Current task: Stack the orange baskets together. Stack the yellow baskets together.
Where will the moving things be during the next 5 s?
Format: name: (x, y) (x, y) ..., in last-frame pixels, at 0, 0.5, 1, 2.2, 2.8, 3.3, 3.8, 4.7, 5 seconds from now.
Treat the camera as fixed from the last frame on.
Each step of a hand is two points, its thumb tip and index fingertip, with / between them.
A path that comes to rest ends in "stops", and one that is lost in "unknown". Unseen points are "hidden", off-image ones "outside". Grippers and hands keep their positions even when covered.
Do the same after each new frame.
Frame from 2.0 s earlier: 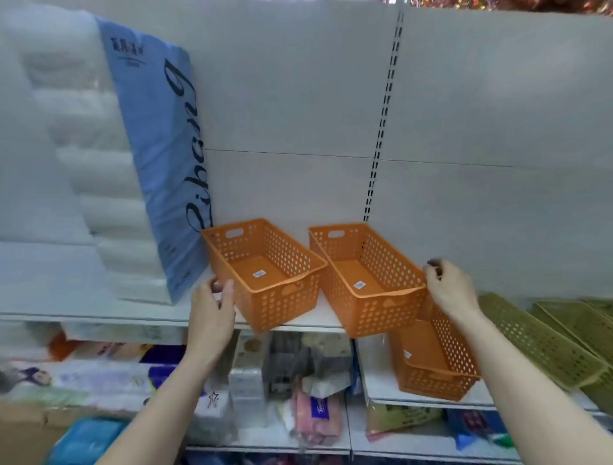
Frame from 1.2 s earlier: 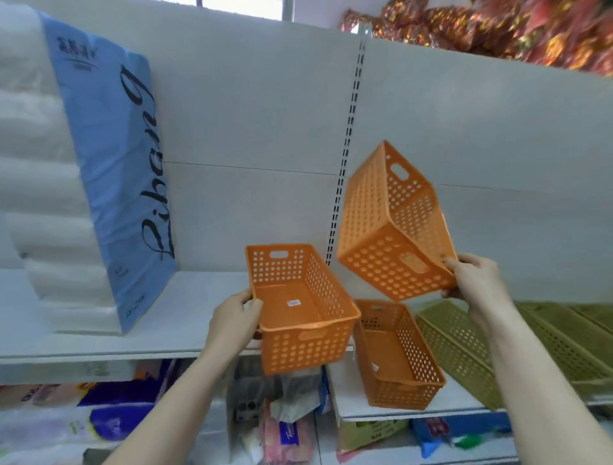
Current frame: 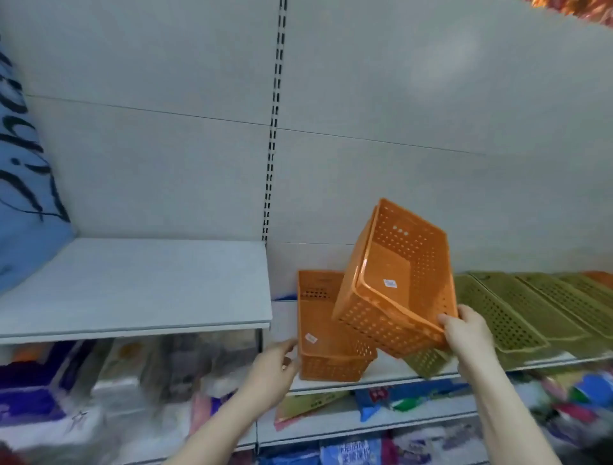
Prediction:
orange perforated basket: (388, 297) (347, 318) (341, 346) (334, 352) (387, 337) (357, 334) stops
orange perforated basket: (397, 278) (349, 296) (342, 326) (342, 330) (398, 317) (375, 320) stops
orange perforated basket: (328, 326) (349, 362) (360, 387) (363, 395) (401, 375) (385, 361) stops
yellow-green perforated basket: (431, 355) (431, 355) (431, 355) (444, 292) (532, 285) (512, 297) (518, 300) (569, 254) (559, 290)
yellow-green perforated basket: (498, 316) (498, 316) (498, 316) (498, 316) (498, 316) (514, 349) (520, 350) (561, 268) (554, 305)
left hand: (301, 354)/(300, 335) (313, 367)/(312, 358) (330, 324)/(315, 325) (342, 339)/(336, 331) (391, 308)/(380, 300) (480, 309)/(458, 303) (474, 317)/(459, 309) (524, 263)/(510, 270) (511, 294)/(507, 308)
right hand: (439, 317)/(432, 316) (398, 312)/(388, 306) (393, 345)/(382, 330) (451, 288)/(446, 288) (568, 291)/(569, 290) (511, 304)/(506, 306) (553, 308)/(545, 300) (582, 264)/(580, 251) (573, 293)/(567, 281)

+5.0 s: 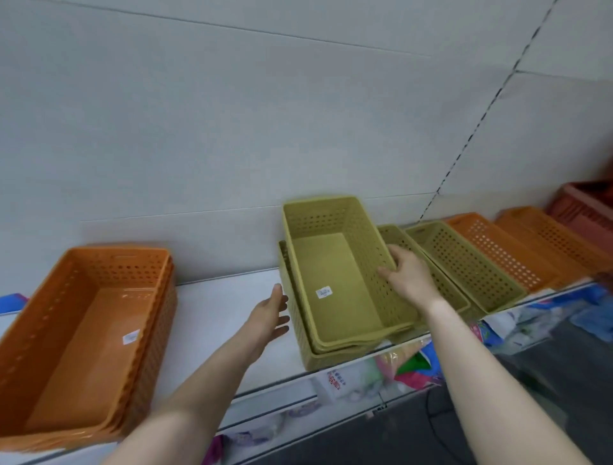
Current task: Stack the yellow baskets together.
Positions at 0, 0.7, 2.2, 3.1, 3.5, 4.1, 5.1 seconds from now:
yellow-green perforated basket: (343, 273) (343, 289) (322, 313) (322, 313) (322, 313) (322, 313) (395, 335)
yellow-green perforated basket: (343, 292) (357, 350) (337, 359) (337, 359) (337, 359) (337, 359) (393, 342)
yellow-green perforated basket: (330, 353) (392, 345) (336, 371) (336, 371) (336, 371) (336, 371) (388, 351)
yellow-green perforated basket: (431, 278) (431, 278) (435, 287) (194, 187) (241, 218) (339, 268) (397, 271)
yellow-green perforated basket: (466, 264) (466, 264) (474, 278) (354, 251) (328, 298) (345, 349) (398, 326)
left hand: (278, 284)/(287, 299) (301, 285)/(298, 289) (381, 282)/(373, 263) (106, 206)/(98, 172) (159, 223)/(144, 187) (288, 284)/(291, 275) (368, 277)/(367, 271)
right hand: (376, 270)/(379, 250) (444, 282)/(443, 261) (518, 274)/(509, 261) (396, 258)/(387, 249) (360, 293)/(358, 284) (386, 240)/(375, 246) (423, 272)/(420, 274)

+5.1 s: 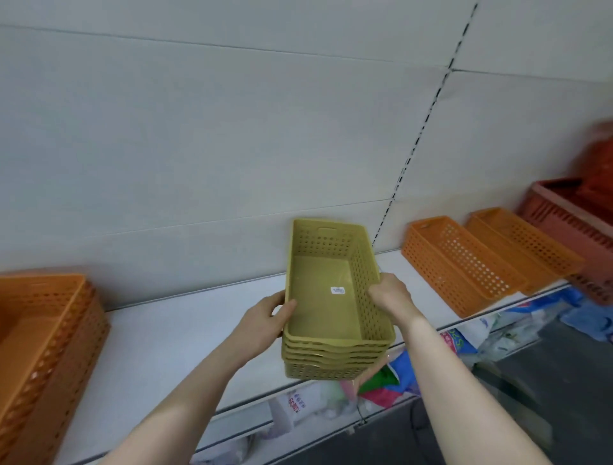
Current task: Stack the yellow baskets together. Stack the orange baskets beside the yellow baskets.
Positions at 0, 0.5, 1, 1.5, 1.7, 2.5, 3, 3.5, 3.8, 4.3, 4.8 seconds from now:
orange perforated basket: (43, 364) (43, 364) (45, 382) (99, 391) (180, 344) (574, 327) (528, 227) (488, 266) (504, 283) stops
orange perforated basket: (34, 345) (34, 345) (1, 376) (40, 391) (140, 348) (608, 316) (547, 215) (495, 252) (510, 274) stops
orange perforated basket: (65, 383) (65, 383) (39, 439) outside (166, 412) (598, 408) (557, 245) (529, 294) (510, 283) stops
orange perforated basket: (460, 264) (460, 264) (460, 264) (460, 264) (460, 264) (460, 264) (470, 260) (537, 303) stops
orange perforated basket: (522, 247) (522, 247) (522, 247) (522, 247) (522, 247) (522, 247) (522, 247) (522, 247) (522, 247) (518, 253) (522, 212)
yellow-green perforated basket: (335, 357) (369, 339) (356, 316) stops
yellow-green perforated basket: (333, 365) (367, 347) (352, 329) stops
yellow-green perforated basket: (330, 374) (364, 356) (347, 343) stops
yellow-green perforated basket: (335, 288) (361, 274) stops
yellow-green perforated basket: (336, 347) (369, 330) (359, 303) stops
left hand: (293, 298)/(298, 289) (323, 294)/(318, 290) outside outside (32, 375)/(43, 335) (554, 319)/(551, 297) (478, 255)/(464, 259) (476, 244)/(472, 256) (483, 248)/(466, 255) (485, 253)/(465, 256) (497, 247)/(485, 257)
right hand: (365, 287)/(365, 288) (389, 270)/(393, 262) (92, 361)/(112, 335) (96, 379)/(93, 376) (207, 352)/(199, 335) outside (609, 229)/(596, 217) (522, 256)/(510, 249) (546, 236)/(540, 227) (551, 239)/(544, 241) (553, 203)/(536, 197)

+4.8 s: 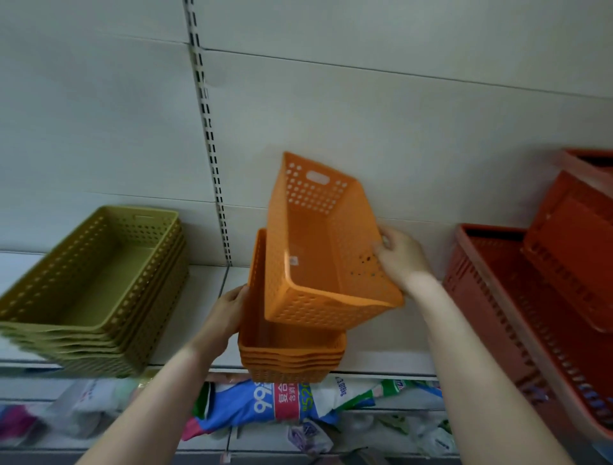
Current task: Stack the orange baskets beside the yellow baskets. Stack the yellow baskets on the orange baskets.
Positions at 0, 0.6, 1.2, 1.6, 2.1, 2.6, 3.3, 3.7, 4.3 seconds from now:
orange perforated basket: (290, 357) (290, 357) (290, 357) (290, 357) (290, 357) (290, 357) (290, 357) (278, 310) (284, 304)
orange perforated basket: (287, 337) (287, 337) (287, 337) (287, 337) (287, 337) (287, 337) (287, 337) (277, 301) (284, 296)
orange perforated basket: (290, 365) (290, 365) (290, 365) (290, 365) (290, 365) (290, 365) (290, 365) (247, 303) (267, 302)
orange perforated basket: (290, 376) (290, 376) (290, 376) (290, 376) (290, 376) (290, 376) (290, 376) (262, 325) (273, 319)
orange perforated basket: (326, 244) (300, 287) (240, 291) (240, 291) (240, 291) (240, 291) (240, 291) (254, 282) (272, 282)
yellow-green perforated basket: (101, 316) (101, 316) (110, 327) (129, 331) (131, 327) (143, 253) (299, 274) (297, 275) (298, 264)
yellow-green perforated basket: (107, 333) (107, 333) (114, 343) (133, 344) (132, 340) (145, 268) (295, 284) (296, 283) (297, 274)
yellow-green perforated basket: (115, 352) (115, 352) (120, 360) (139, 360) (135, 355) (149, 287) (291, 295) (295, 292) (297, 284)
yellow-green perforated basket: (91, 273) (91, 273) (111, 273) (131, 300) (138, 295) (151, 207) (318, 240) (311, 241) (310, 227)
yellow-green perforated basket: (96, 300) (96, 300) (106, 311) (127, 319) (130, 315) (142, 237) (305, 263) (298, 266) (299, 254)
left hand: (256, 279)/(263, 290) (246, 302)/(250, 285) (24, 300)/(30, 285) (55, 306)/(44, 328) (51, 260)/(61, 250) (18, 159)/(33, 162) (253, 177)/(259, 179) (232, 203)/(230, 204) (235, 206)/(244, 200)
right hand: (376, 243)/(365, 231) (351, 268)/(347, 261) (120, 286)/(146, 283) (188, 289)/(205, 289) (159, 331)/(189, 300) (205, 237)/(216, 227) (335, 279)/(374, 276) (391, 245)/(392, 260) (383, 243)/(397, 239)

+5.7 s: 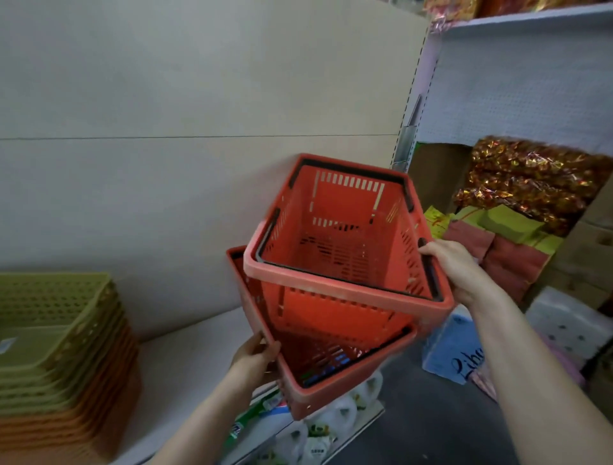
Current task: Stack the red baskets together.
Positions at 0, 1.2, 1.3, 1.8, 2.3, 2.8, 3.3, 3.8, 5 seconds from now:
red shopping basket: (345, 244) (320, 316) (316, 316) (316, 317) (316, 317) (316, 317) (316, 317) (316, 317) (329, 342)
red shopping basket: (316, 360) (311, 408) (306, 410) (310, 389) (310, 389) (310, 389) (310, 389) (310, 389) (309, 404)
red shopping basket: (421, 276) (421, 276) (421, 276) (421, 276) (406, 273) (445, 235) (417, 183) (343, 261) (317, 314)
left hand: (280, 347)/(281, 338) (275, 353)/(272, 360) (272, 351)/(270, 360) (300, 309)/(282, 284) (375, 281)/(360, 281) (394, 256)/(390, 246) (343, 208)/(324, 178) (273, 277)/(250, 239) (273, 329)/(257, 324)
right hand: (420, 251)/(411, 252) (374, 296)/(348, 276) (368, 293)/(343, 274) (403, 260)/(399, 242) (429, 260)/(432, 255) (486, 217)/(483, 211) (482, 165)/(473, 156) (400, 213)/(388, 210) (361, 280)/(359, 270)

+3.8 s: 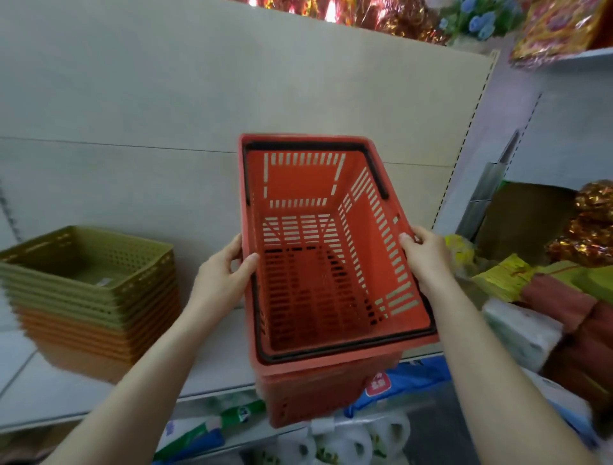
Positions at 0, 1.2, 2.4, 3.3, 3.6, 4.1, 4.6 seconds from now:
red shopping basket: (321, 383) (322, 345) outside outside hidden hidden outside
red shopping basket: (321, 405) (314, 416) outside outside outside outside outside
red shopping basket: (326, 259) (320, 316) outside hidden hidden hidden outside
left hand: (258, 255)/(254, 226) (274, 314)/(264, 309) outside unknown
right hand: (402, 232)/(396, 229) (375, 299)/(379, 290) outside outside outside outside outside

